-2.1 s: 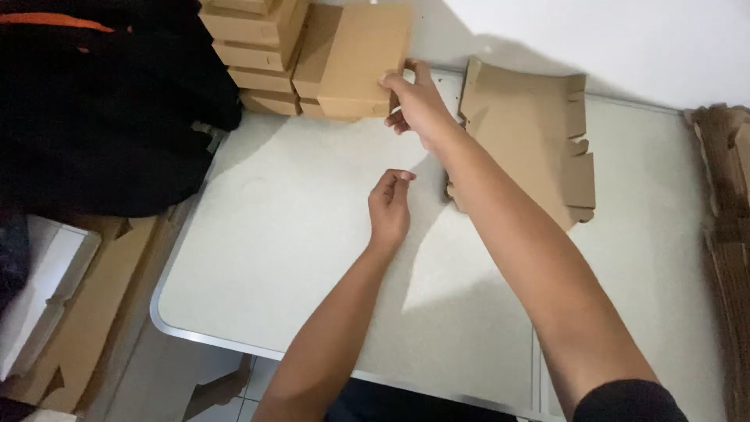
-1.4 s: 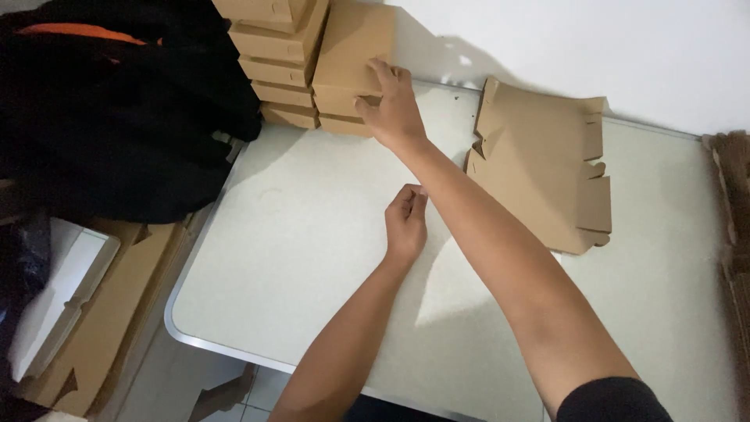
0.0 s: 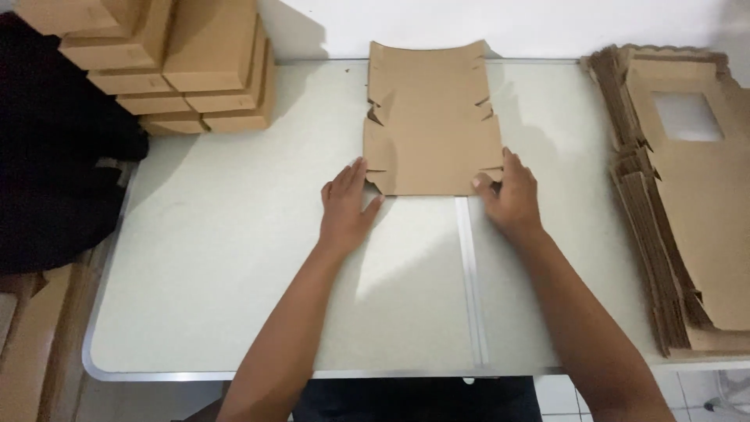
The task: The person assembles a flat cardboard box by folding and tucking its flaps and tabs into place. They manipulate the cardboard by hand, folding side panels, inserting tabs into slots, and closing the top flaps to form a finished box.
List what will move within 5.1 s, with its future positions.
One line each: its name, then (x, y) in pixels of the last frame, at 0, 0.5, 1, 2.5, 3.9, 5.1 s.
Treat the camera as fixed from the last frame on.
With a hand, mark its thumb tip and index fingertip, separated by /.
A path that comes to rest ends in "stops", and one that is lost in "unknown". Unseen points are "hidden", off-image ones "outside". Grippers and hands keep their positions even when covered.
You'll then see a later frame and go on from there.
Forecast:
die-cut brown cardboard box blank: (431, 120) (431, 120) (421, 117) (406, 116) (410, 154) (396, 159)
left hand: (381, 198)/(364, 163) (380, 198)/(361, 158) (386, 190)/(375, 157) (364, 193)/(364, 172) (349, 190)/(354, 164) (346, 182)/(326, 164)
right hand: (476, 180)/(505, 151) (470, 179)/(497, 145) (465, 176)/(491, 144) (491, 167)/(489, 171) (471, 196)/(477, 161) (478, 195)/(457, 171)

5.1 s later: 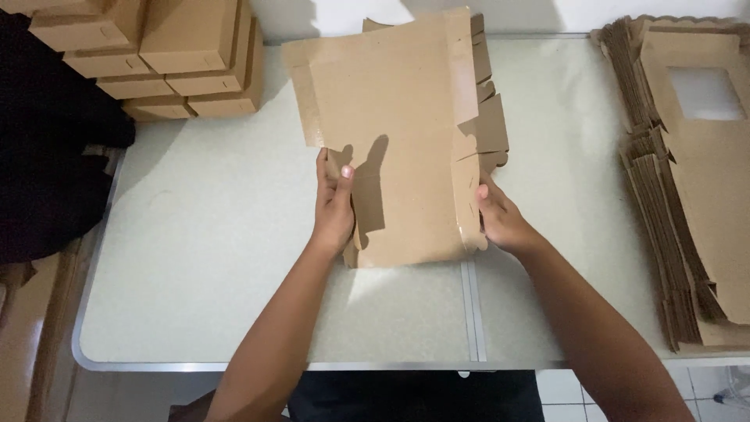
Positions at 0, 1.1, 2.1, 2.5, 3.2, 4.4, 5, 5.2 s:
die-cut brown cardboard box blank: (401, 143) (437, 153) (424, 150) (416, 152) (401, 139) (425, 121) (388, 131) (387, 114)
left hand: (346, 167)/(326, 148) (359, 173)/(381, 175) (356, 173)/(372, 192) (352, 171)/(367, 190) (347, 166)/(365, 163) (374, 174)/(385, 204) (333, 164)/(352, 188) (335, 163)/(355, 188)
right hand: (487, 182)/(465, 156) (528, 172)/(474, 165) (492, 172)/(478, 199) (484, 177)/(474, 206) (455, 188)/(461, 212) (474, 169)/(473, 185) (457, 187)/(461, 218) (460, 188)/(465, 221)

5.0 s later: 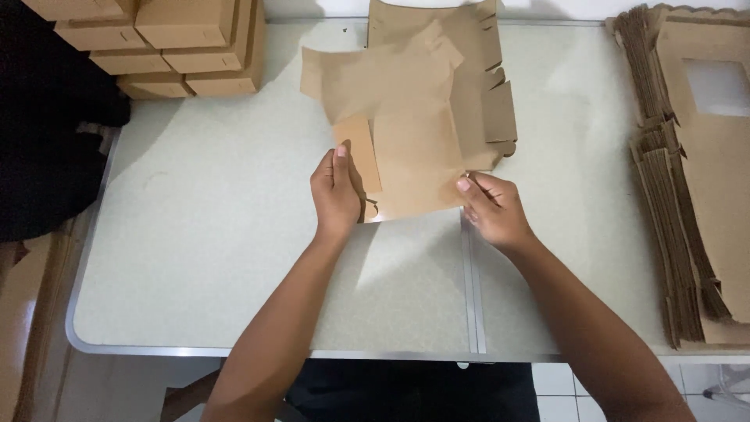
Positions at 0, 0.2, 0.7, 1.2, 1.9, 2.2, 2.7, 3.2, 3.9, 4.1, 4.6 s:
die-cut brown cardboard box blank: (394, 117) (393, 100) (430, 106) (430, 105) (423, 109) (433, 107) (424, 110) (392, 119) (405, 118) (411, 113) (414, 106)
left hand: (336, 150)/(355, 176) (338, 149)/(358, 176) (366, 157)/(377, 186) (374, 159)/(378, 182) (399, 182)/(378, 147) (378, 172)/(381, 142) (356, 158)/(361, 148) (337, 147)/(340, 139) (363, 150)/(362, 131) (352, 148)/(343, 125) (396, 210)/(393, 192)
right hand: (462, 178)/(466, 209) (466, 179)/(469, 213) (476, 171)/(477, 203) (481, 167)/(485, 199) (470, 172)/(477, 149) (448, 191)/(486, 144) (506, 165)/(495, 162) (469, 190)/(460, 162) (443, 215)/(442, 193) (439, 211)/(436, 195) (441, 201)/(446, 184)

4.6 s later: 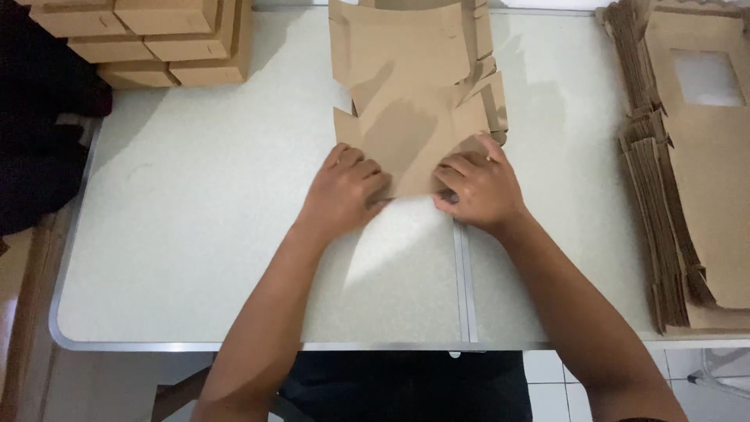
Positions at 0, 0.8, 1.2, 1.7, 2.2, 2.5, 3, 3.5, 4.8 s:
die-cut brown cardboard box blank: (405, 96) (421, 100) (419, 101) (421, 100) (420, 101) (421, 99) (423, 100) (421, 99) (421, 94)
left hand: (388, 201)/(385, 183) (369, 174)/(364, 173) (374, 171)/(365, 163) (382, 167)/(381, 146) (399, 176)/(387, 133) (381, 178)/(383, 133) (362, 175)/(370, 137) (403, 176)/(390, 145) (357, 167)/(356, 163)
right hand: (433, 192)/(438, 174) (452, 169)/(457, 163) (454, 173)/(462, 160) (442, 171)/(455, 153) (423, 176)/(443, 146) (446, 183)/(447, 152) (461, 184)/(448, 152) (425, 175)/(439, 145) (456, 169)/(458, 166)

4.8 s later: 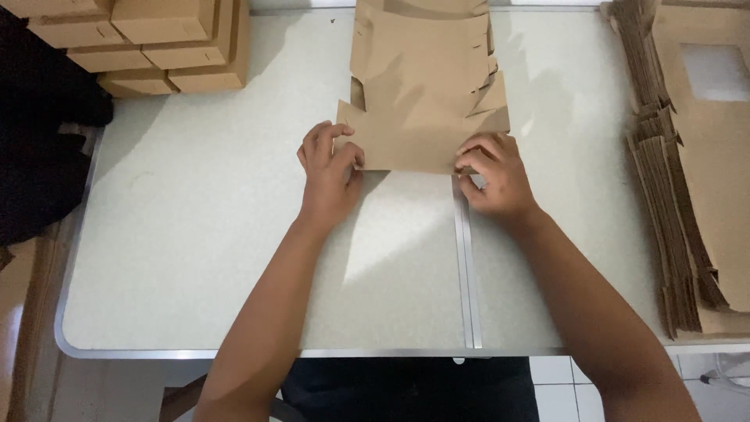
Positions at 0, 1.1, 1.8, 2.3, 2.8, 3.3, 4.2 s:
die-cut brown cardboard box blank: (421, 96) (418, 107) (394, 99) (449, 108) (434, 116) (398, 130) (344, 146)
left hand: (357, 171)/(356, 167) (317, 141)/(312, 105) (334, 152)/(311, 141) (358, 160)/(356, 132) (344, 140)/(370, 158) (328, 117)/(330, 119) (335, 182)/(350, 174)
right hand: (458, 172)/(460, 168) (452, 176)/(448, 180) (476, 150)/(479, 144) (453, 174)/(465, 168) (428, 192)/(444, 181) (416, 206)/(421, 172) (407, 229)/(408, 159)

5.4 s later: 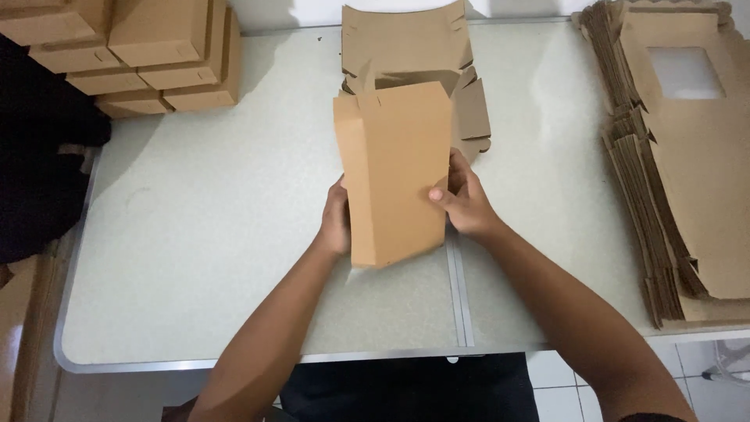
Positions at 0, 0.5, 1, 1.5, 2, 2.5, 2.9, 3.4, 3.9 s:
die-cut brown cardboard box blank: (396, 173) (403, 168) (410, 156) (408, 121) (344, 97) (382, 104) (426, 105) (485, 151) (456, 163)
left hand: (356, 185)/(379, 180) (359, 156)/(377, 155) (335, 146)/(355, 148) (308, 149)/(303, 134) (310, 164)/(258, 137) (312, 159)/(276, 130) (364, 170)/(324, 130) (341, 165)/(345, 135) (375, 191)/(353, 140)
right hand: (427, 190)/(425, 153) (442, 169)/(428, 152) (481, 151)/(456, 145) (491, 154)/(478, 137) (465, 155)/(487, 122) (401, 205)/(395, 168) (409, 200)/(406, 201) (434, 217)/(436, 225) (404, 239)/(411, 239)

